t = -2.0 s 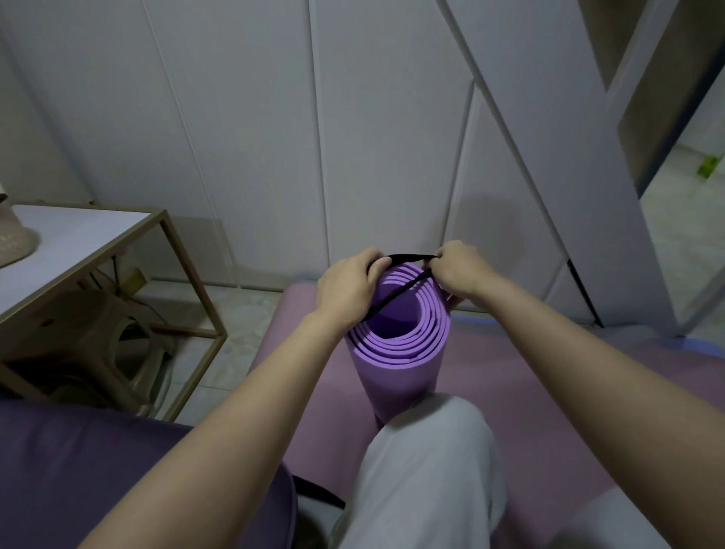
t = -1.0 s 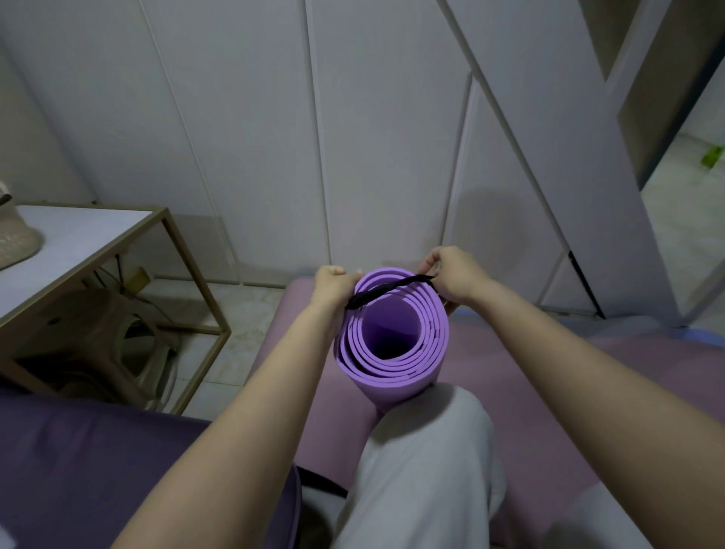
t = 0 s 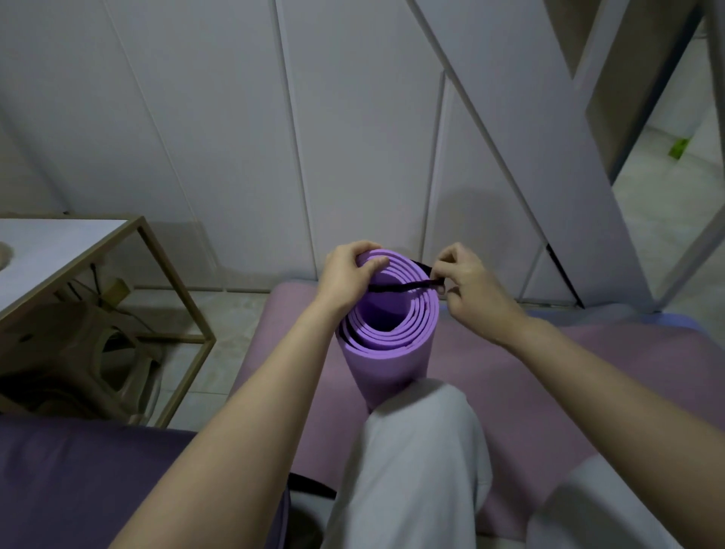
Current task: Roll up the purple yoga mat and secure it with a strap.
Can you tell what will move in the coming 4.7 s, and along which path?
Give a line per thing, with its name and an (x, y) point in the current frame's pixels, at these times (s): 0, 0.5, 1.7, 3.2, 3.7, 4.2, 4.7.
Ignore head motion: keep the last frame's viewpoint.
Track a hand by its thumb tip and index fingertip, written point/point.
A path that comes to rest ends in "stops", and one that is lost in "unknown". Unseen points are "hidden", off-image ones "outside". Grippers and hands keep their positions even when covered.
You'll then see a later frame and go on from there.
purple rolled yoga mat: (387, 353) (403, 330) (407, 319) (425, 308) (424, 313) (422, 317) (411, 317)
black elastic strap: (402, 286) (419, 280) (411, 270) (436, 288) (442, 288) (432, 304) (419, 303)
left hand: (384, 257)/(383, 253) (402, 234)/(397, 229) (383, 283)/(397, 280) (412, 286)/(389, 265) (413, 283)/(402, 264) (399, 286)/(400, 252) (356, 280)/(374, 265)
right hand: (456, 285)/(434, 288) (435, 317)/(434, 290) (426, 284)/(430, 257) (460, 288)/(461, 281) (466, 280)/(465, 272) (488, 274)/(471, 287) (468, 283)/(456, 284)

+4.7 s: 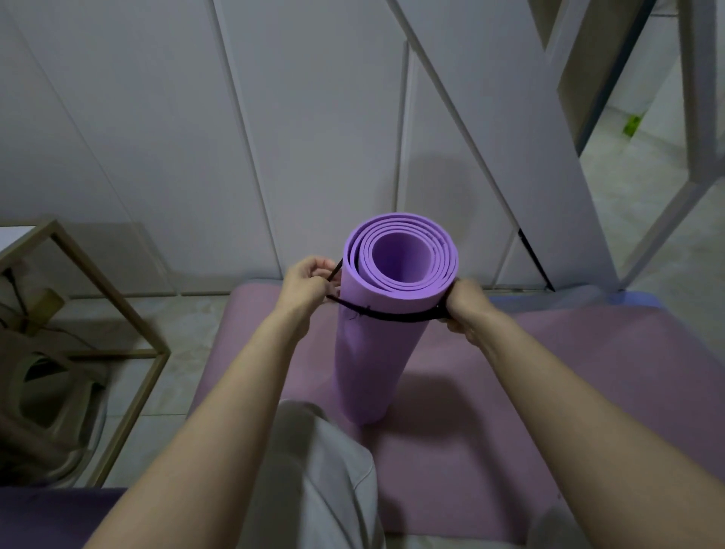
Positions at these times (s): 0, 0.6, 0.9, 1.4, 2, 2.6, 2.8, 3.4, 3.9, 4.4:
purple rolled yoga mat: (383, 333) (361, 320) (364, 320) (372, 313) (365, 299) (347, 315) (359, 305) (389, 323) stops
black elastic strap: (391, 316) (366, 298) (368, 317) (373, 315) (365, 302) (347, 330) (358, 321) (388, 335) stops
left hand: (316, 292)/(336, 275) (303, 263)/(324, 233) (324, 290)/(339, 276) (326, 283)/(334, 269) (325, 266)/(327, 268) (305, 290)/(315, 290) (313, 282)/(317, 293) (345, 281)/(349, 268) (351, 303)/(359, 287) (342, 301)/(343, 288)
right hand: (445, 289)/(432, 292) (419, 271)/(405, 270) (416, 297)/(404, 298) (425, 282)/(417, 288) (406, 270)/(413, 270) (387, 303)/(384, 301) (406, 279)/(400, 272) (434, 292)/(419, 279) (436, 294)/(427, 294) (423, 315)/(416, 319)

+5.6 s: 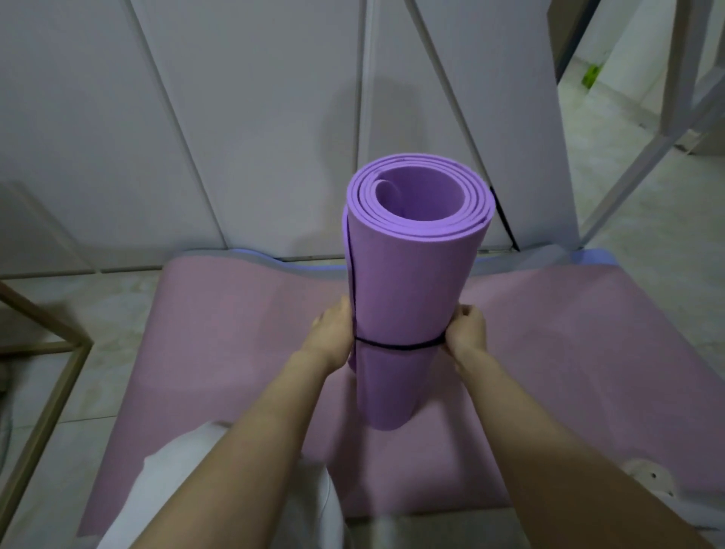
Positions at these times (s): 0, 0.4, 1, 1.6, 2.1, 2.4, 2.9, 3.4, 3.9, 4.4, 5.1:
purple rolled yoga mat: (402, 311) (417, 317) (405, 296) (370, 288) (371, 263) (378, 285) (408, 304) (374, 282) (400, 283) (403, 281) (383, 322)
black elastic strap: (400, 346) (412, 357) (398, 340) (371, 346) (382, 327) (384, 345) (398, 363) (377, 343) (391, 347) (394, 331) (386, 368)
left hand: (357, 315)/(359, 306) (354, 308)/(366, 312) (346, 281)/(348, 276) (330, 314)/(337, 325) (334, 298)/(333, 296) (335, 307)/(338, 305) (354, 322)/(365, 312) (335, 302)/(336, 302) (345, 319)/(352, 320) (353, 282)/(360, 272) (341, 235)/(325, 203)
right hand: (448, 304)/(442, 312) (469, 312)/(462, 311) (443, 291)/(438, 286) (415, 295)/(408, 302) (418, 275)/(410, 274) (424, 298)/(424, 306) (448, 333)/(448, 341) (424, 315)/(420, 317) (435, 318)/(429, 326) (424, 324)/(433, 309) (412, 274)/(409, 204)

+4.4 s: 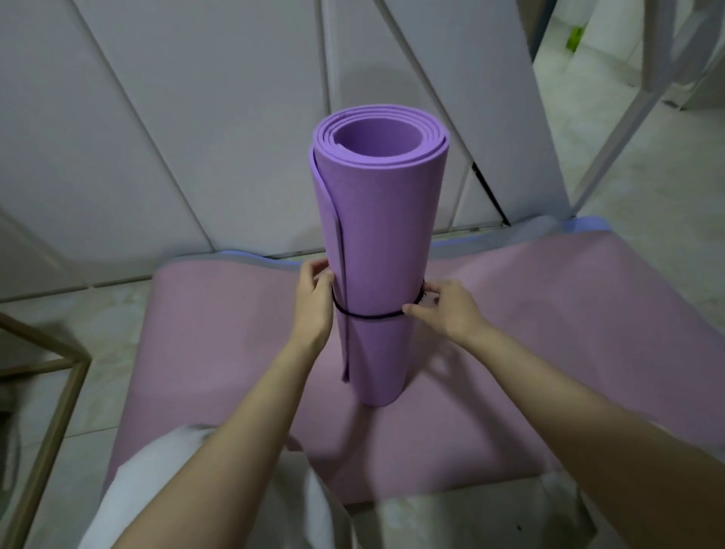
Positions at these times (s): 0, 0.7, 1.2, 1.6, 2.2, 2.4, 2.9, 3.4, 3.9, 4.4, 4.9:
purple rolled yoga mat: (379, 266) (349, 308) (192, 338) outside outside outside outside outside outside outside outside
black elastic strap: (376, 317) (356, 353) (219, 384) (66, 423) outside outside outside outside outside outside outside
left hand: (328, 272)/(334, 261) (296, 224)/(278, 193) (67, 306)/(22, 214) outside outside outside outside outside outside outside outside
right hand: (405, 307)/(414, 291) (372, 256)/(363, 184) (195, 280)/(165, 211) outside outside outside outside outside outside outside outside

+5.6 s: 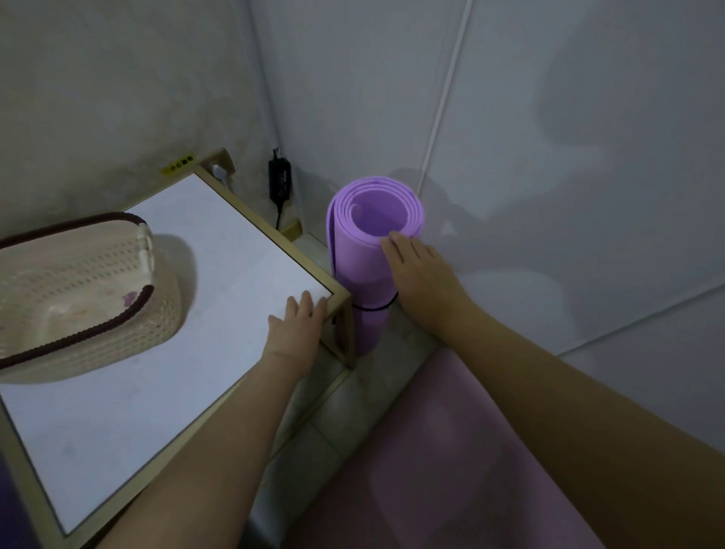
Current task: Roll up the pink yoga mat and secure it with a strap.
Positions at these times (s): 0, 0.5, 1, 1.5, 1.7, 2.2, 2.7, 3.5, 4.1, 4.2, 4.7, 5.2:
purple rolled yoga mat: (368, 274) (374, 306) stops
pink yoga mat: (442, 475) (442, 475) outside outside outside outside outside outside outside outside outside outside
left hand: (313, 338)/(323, 291) (367, 483)/(360, 438) (367, 531)/(341, 488) (363, 532)/(333, 510) (366, 531)/(342, 507) outside/(398, 524) (437, 531)/(390, 490) outside outside outside outside outside
right hand: (405, 275)/(401, 258) (453, 437)/(430, 403) (418, 500)/(402, 469) (420, 506)/(399, 462) (420, 509)/(400, 465) (443, 485)/(422, 463) (464, 526)/(457, 517) outside outside outside outside outside

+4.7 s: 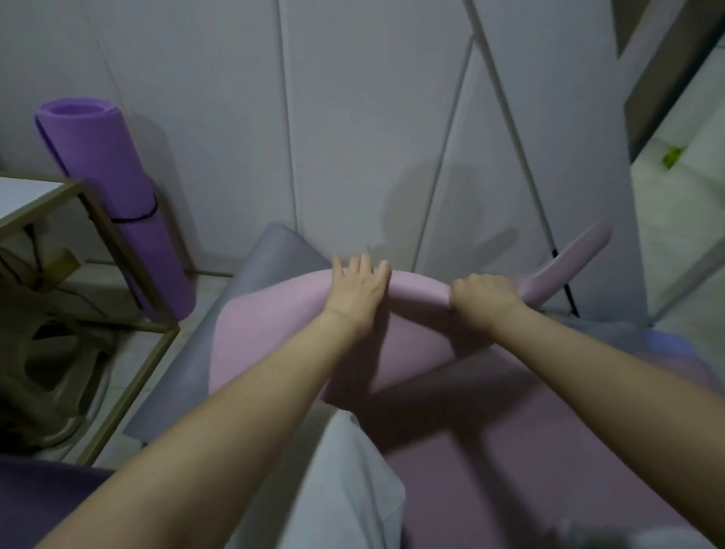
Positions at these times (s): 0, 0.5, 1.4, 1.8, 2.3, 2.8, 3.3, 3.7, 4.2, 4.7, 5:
pink yoga mat: (476, 402) (464, 408) (444, 398) (447, 401) (436, 400) (437, 399) (432, 399) (434, 395) (434, 405) (434, 387) (432, 402)
left hand: (366, 306)/(380, 264) (392, 303)/(397, 294) (393, 337)/(378, 298) (389, 342)/(384, 330) (382, 311)/(381, 290) (386, 353)/(381, 338) (382, 341)/(385, 317) (385, 348)/(383, 326) (372, 380)/(375, 355) (380, 335)/(377, 313) (379, 388)/(379, 364)
right hand: (458, 291)/(456, 283) (459, 331)/(454, 306) (393, 326)/(414, 301) (421, 337)/(419, 310) (394, 316)/(410, 291) (406, 355)/(407, 321) (392, 345)/(402, 322) (395, 349)/(406, 321) (380, 356)/(395, 330) (390, 341)/(407, 313) (393, 369)/(409, 336)

